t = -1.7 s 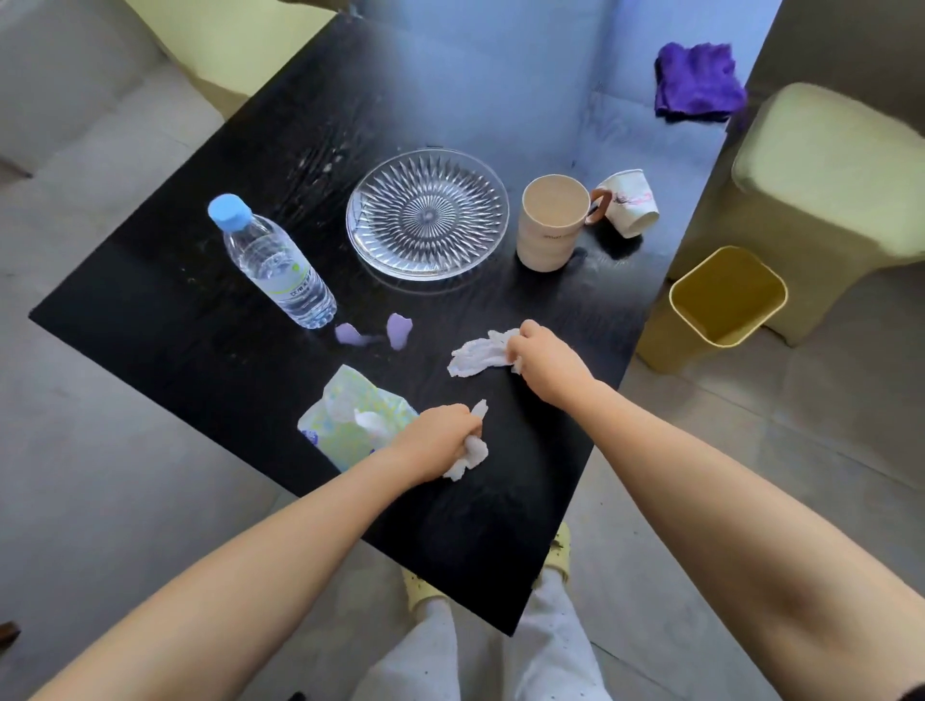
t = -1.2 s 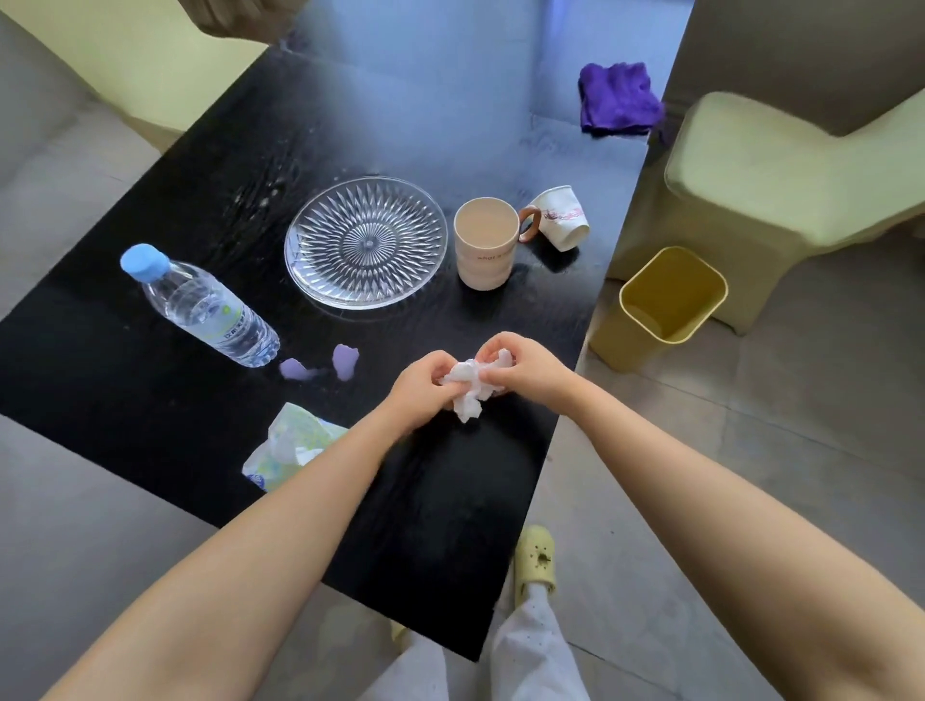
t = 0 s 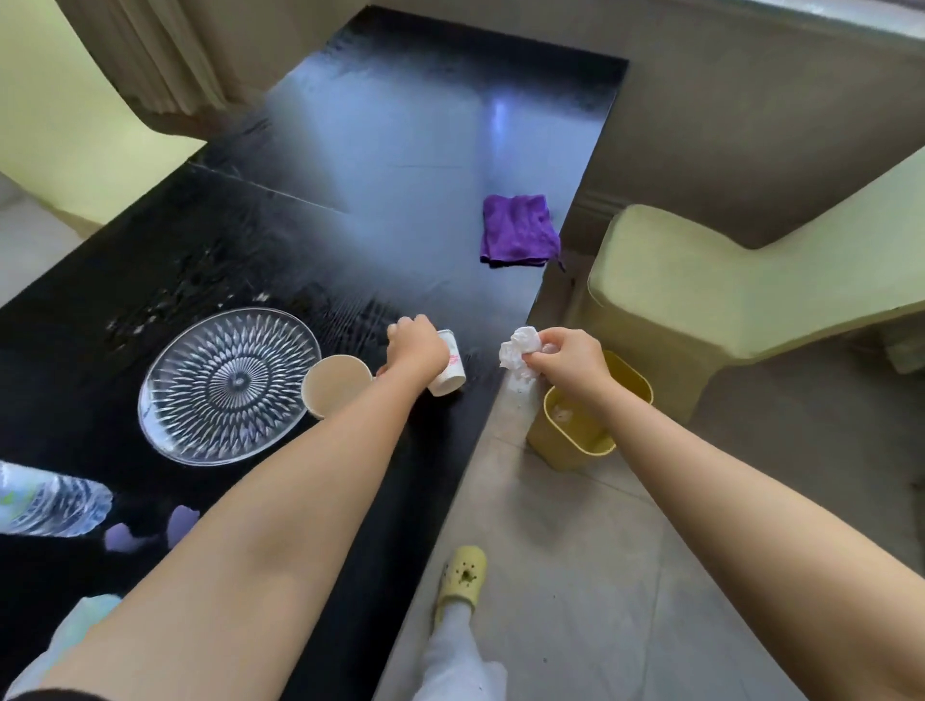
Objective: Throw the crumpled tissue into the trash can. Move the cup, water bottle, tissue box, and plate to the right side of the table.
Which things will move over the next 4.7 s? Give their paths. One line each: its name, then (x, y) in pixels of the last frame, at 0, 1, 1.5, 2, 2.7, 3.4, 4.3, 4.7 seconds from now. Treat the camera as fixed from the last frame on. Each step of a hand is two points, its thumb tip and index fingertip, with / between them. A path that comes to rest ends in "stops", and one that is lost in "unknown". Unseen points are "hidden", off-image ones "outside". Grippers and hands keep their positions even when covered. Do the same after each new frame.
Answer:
crumpled white tissue: (519, 351) (608, 317) (596, 385) (562, 408) (572, 404) (572, 404) hidden hidden
small white paper cup: (447, 364) (578, 351) (588, 413) (561, 436) (570, 440) stops
beige mug with brown handle: (337, 387) (337, 387) (337, 387) (337, 387) (337, 387) (337, 387) (338, 399) (286, 388)
left hand: (425, 340)/(419, 327) (569, 306)/(559, 303) (539, 299)/(518, 277) (545, 302)/(518, 274) (544, 306)/(517, 278) (506, 304)/(492, 295) (337, 438)/(307, 390) (205, 464)/(181, 446)
right hand: (526, 349)/(526, 343) (607, 324)/(612, 318) (597, 387)/(607, 381) (567, 403)/(579, 399) (565, 387)/(572, 375) (540, 296)/(539, 292) (383, 393)/(384, 403) (333, 380)/(329, 388)

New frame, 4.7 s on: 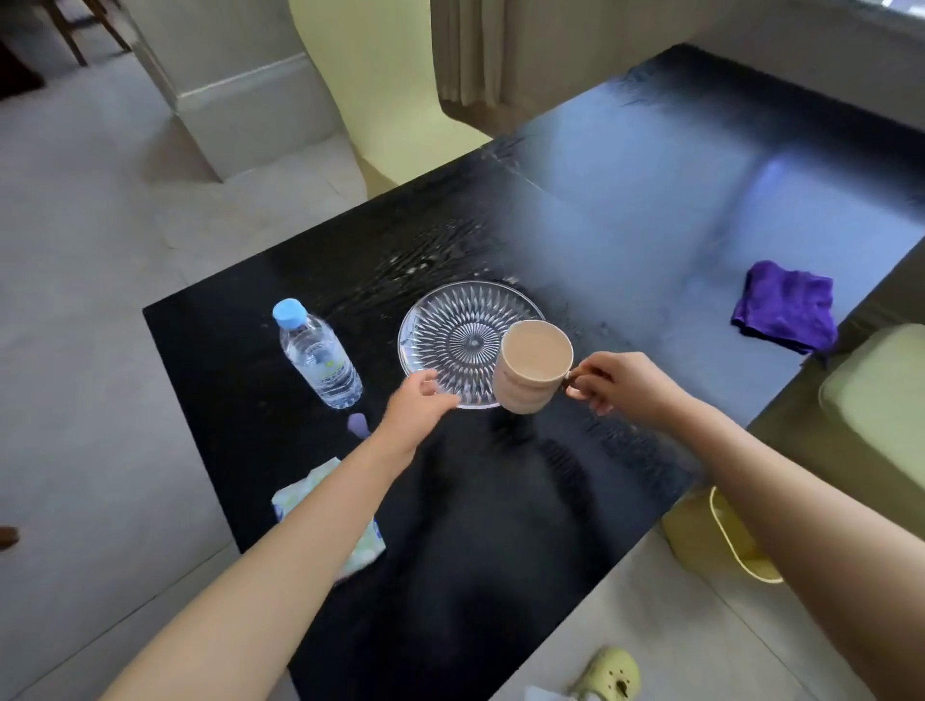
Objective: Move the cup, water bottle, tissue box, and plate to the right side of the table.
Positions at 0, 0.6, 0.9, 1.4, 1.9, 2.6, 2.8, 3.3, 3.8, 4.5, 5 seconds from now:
beige mug with brown handle: (532, 367) (481, 332) (503, 311) (604, 254) (660, 193) (638, 183) stops
clear water bottle with blue cap: (319, 357) (328, 348) (358, 324) (503, 242) (580, 208) (629, 207) (659, 211) (671, 209) stops
clear patterned glass plate: (471, 343) (471, 343) (471, 343) (471, 343) (471, 343) (471, 343) (471, 343) (471, 343) (471, 343) (458, 340) (382, 320)
left hand: (461, 401)/(439, 377) (347, 361)/(299, 335) (377, 336)/(330, 306) (535, 245)/(495, 212) (620, 202)/(584, 180) (663, 207)/(635, 181) (689, 211)/(660, 186) (696, 215)/(668, 183) (538, 262)/(534, 251) (420, 353)/(406, 335) (330, 379)/(283, 344)
right hand: (588, 379)/(578, 384) (531, 349)/(527, 360) (549, 327)/(546, 339) (649, 266)/(644, 282) (690, 206)/(688, 216) (669, 193)/(663, 203) (696, 203)/(681, 195) (682, 233)/(682, 217) (628, 283)/(635, 288) (523, 328)/(521, 326) (461, 301)/(458, 301)

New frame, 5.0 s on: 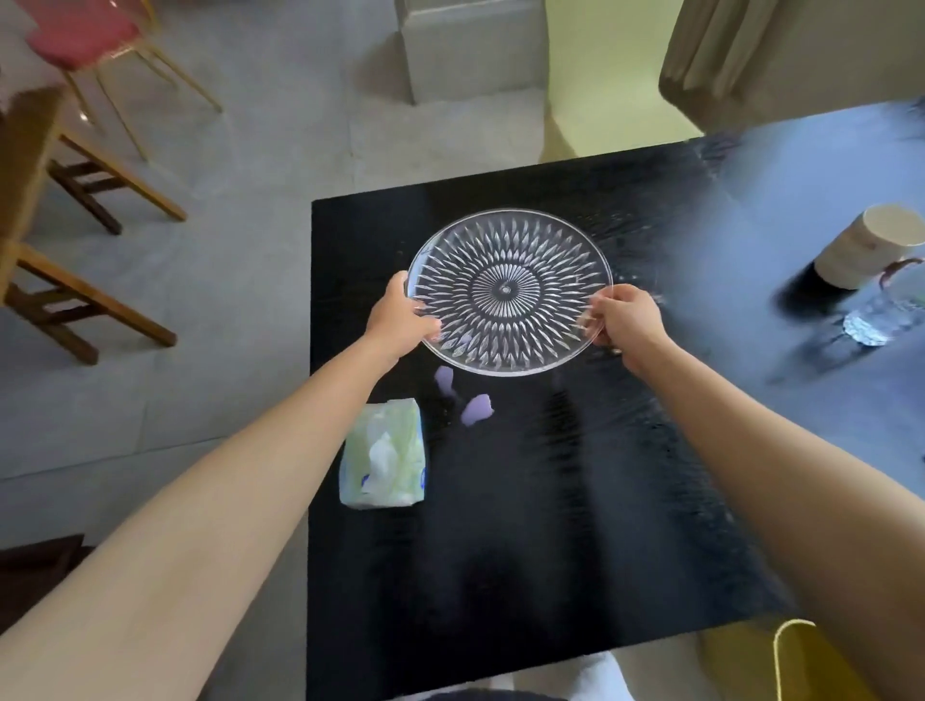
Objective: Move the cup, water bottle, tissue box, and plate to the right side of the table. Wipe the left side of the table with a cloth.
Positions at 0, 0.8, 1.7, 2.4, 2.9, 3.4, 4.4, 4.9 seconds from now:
clear patterned glass plate: (507, 290) (465, 302) (716, 271) outside outside outside outside outside
green and white tissue pack: (383, 454) (390, 450) (547, 318) (825, 387) (841, 380) (883, 370) stops
left hand: (437, 327)/(410, 278) (371, 469)/(349, 446) (543, 317)/(541, 312) (850, 384)/(835, 378) (873, 370)/(840, 367) outside outside outside
right hand: (596, 303)/(593, 302) (549, 319)/(542, 323) (828, 340)/(833, 336) outside outside outside outside outside

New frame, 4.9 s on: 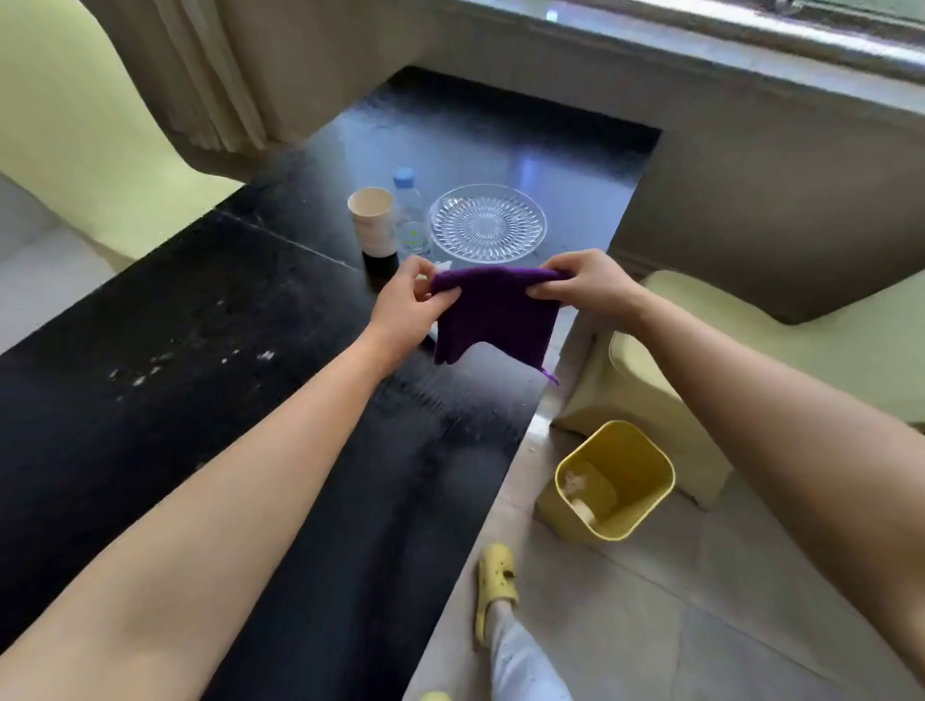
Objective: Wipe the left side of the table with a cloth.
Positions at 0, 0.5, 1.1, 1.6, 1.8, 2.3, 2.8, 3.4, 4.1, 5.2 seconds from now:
purple cloth: (496, 314) (251, 579) outside (151, 655) (94, 595) (82, 585) (199, 480) (105, 470) (52, 503) (163, 663)
left hand: (456, 291)/(440, 289) (164, 575)/(143, 577) outside outside outside outside outside outside outside outside
right hand: (530, 296)/(528, 293) (297, 525)/(300, 525) (137, 664)/(150, 640) outside/(80, 660) (21, 628)/(33, 583) (33, 628)/(21, 597) (173, 482)/(171, 455) (48, 477)/(50, 453) (73, 515)/(45, 517) outside

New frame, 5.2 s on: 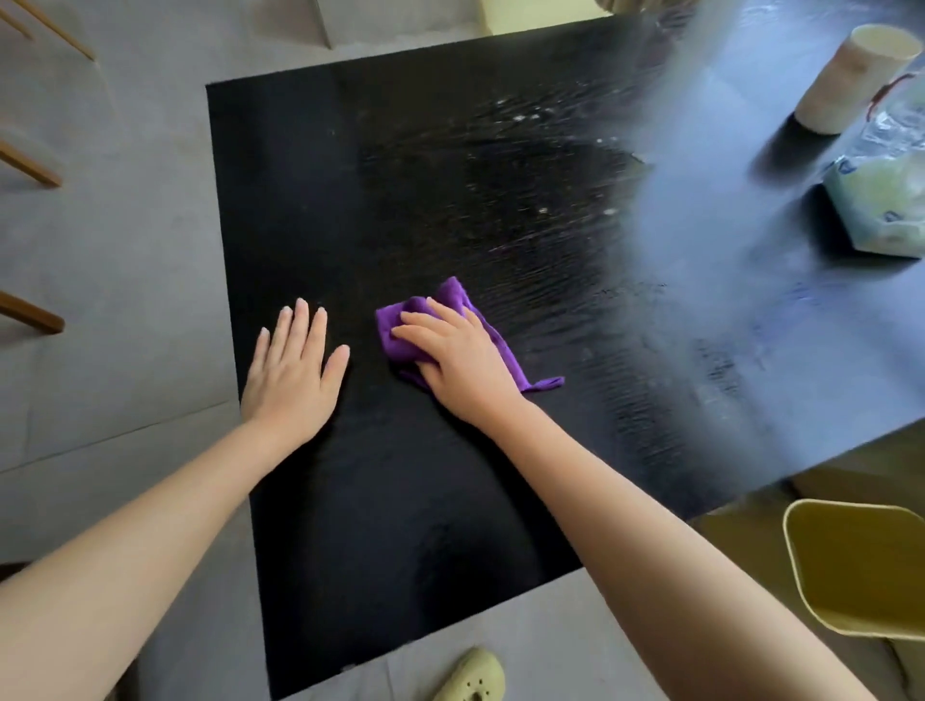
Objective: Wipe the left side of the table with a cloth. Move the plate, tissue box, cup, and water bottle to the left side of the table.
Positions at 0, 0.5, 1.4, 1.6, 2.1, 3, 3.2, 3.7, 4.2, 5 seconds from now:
green and white tissue pack: (882, 205) (882, 205) (882, 205) (882, 205) (882, 205) (882, 205) (882, 205) (868, 213) (861, 219) (790, 75)
purple cloth: (445, 338) (678, 344) (422, 556) (438, 562) (864, 426) outside outside outside stops
left hand: (340, 345)/(314, 306) (384, 496)/(345, 445) (407, 498)/(403, 441) (437, 521)/(446, 498) (895, 397)/(914, 383) outside outside (880, 183)/(828, 174) (905, 195)/(872, 215) (858, 39)/(818, 44)
right hand: (424, 361)/(401, 338) (669, 372)/(659, 340) (460, 526)/(457, 452) (481, 534)/(489, 473) outside/(918, 391) outside outside outside outside outside

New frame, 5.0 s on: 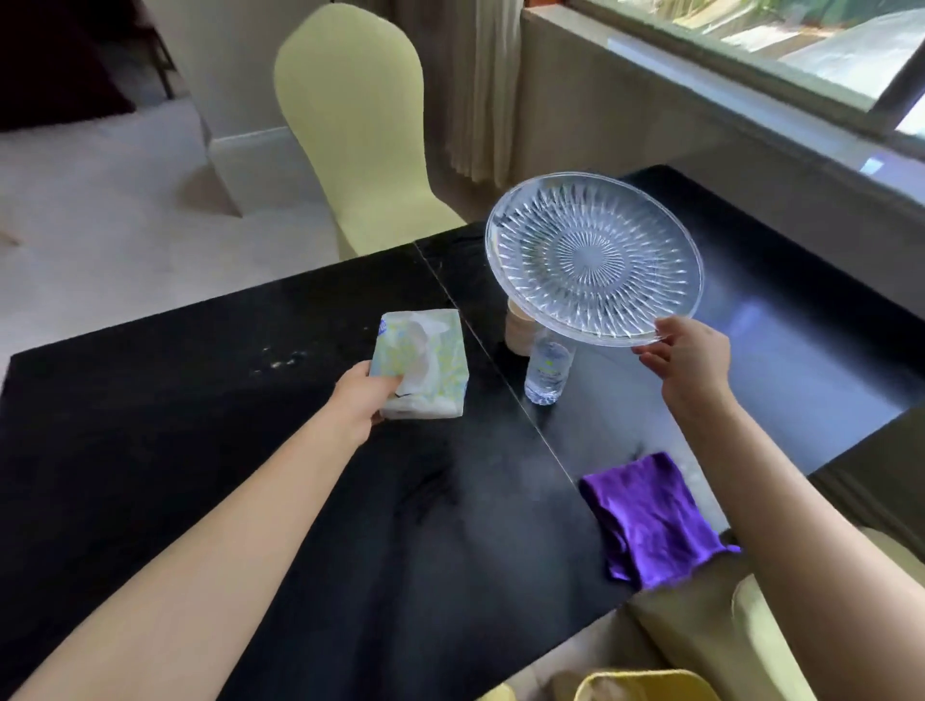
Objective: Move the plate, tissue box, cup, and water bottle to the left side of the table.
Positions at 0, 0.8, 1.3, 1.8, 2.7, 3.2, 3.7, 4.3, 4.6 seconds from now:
beige mug with brown handle: (520, 330) (520, 330) (520, 330) (520, 330) (520, 330) (520, 330) (527, 314) (471, 314) (370, 314)
clear water bottle with blue cap: (549, 366) (549, 366) (549, 366) (549, 366) (549, 366) (549, 366) (549, 351) (532, 332) (443, 320)
clear patterned glass plate: (593, 259) (226, 464) (225, 494) (229, 509) (228, 484) stops
green and white tissue pack: (421, 364) (67, 559) (58, 583) (55, 583) (48, 561) stops
left hand: (410, 375)/(402, 367) (46, 583)/(38, 575) (12, 617)/outside (10, 600)/outside (207, 453)/(213, 472) (467, 364)/(456, 341) (542, 340)/(509, 299) (491, 325)/(451, 295) (387, 324)/(341, 296)
right hand: (658, 323)/(656, 324) (293, 486)/(280, 490) (288, 520)/(275, 532) (297, 546)/(290, 553) (394, 446)/(408, 457) (553, 385)/(585, 385) (538, 365)/(555, 335) (520, 344)/(536, 313) (428, 335)/(443, 303)

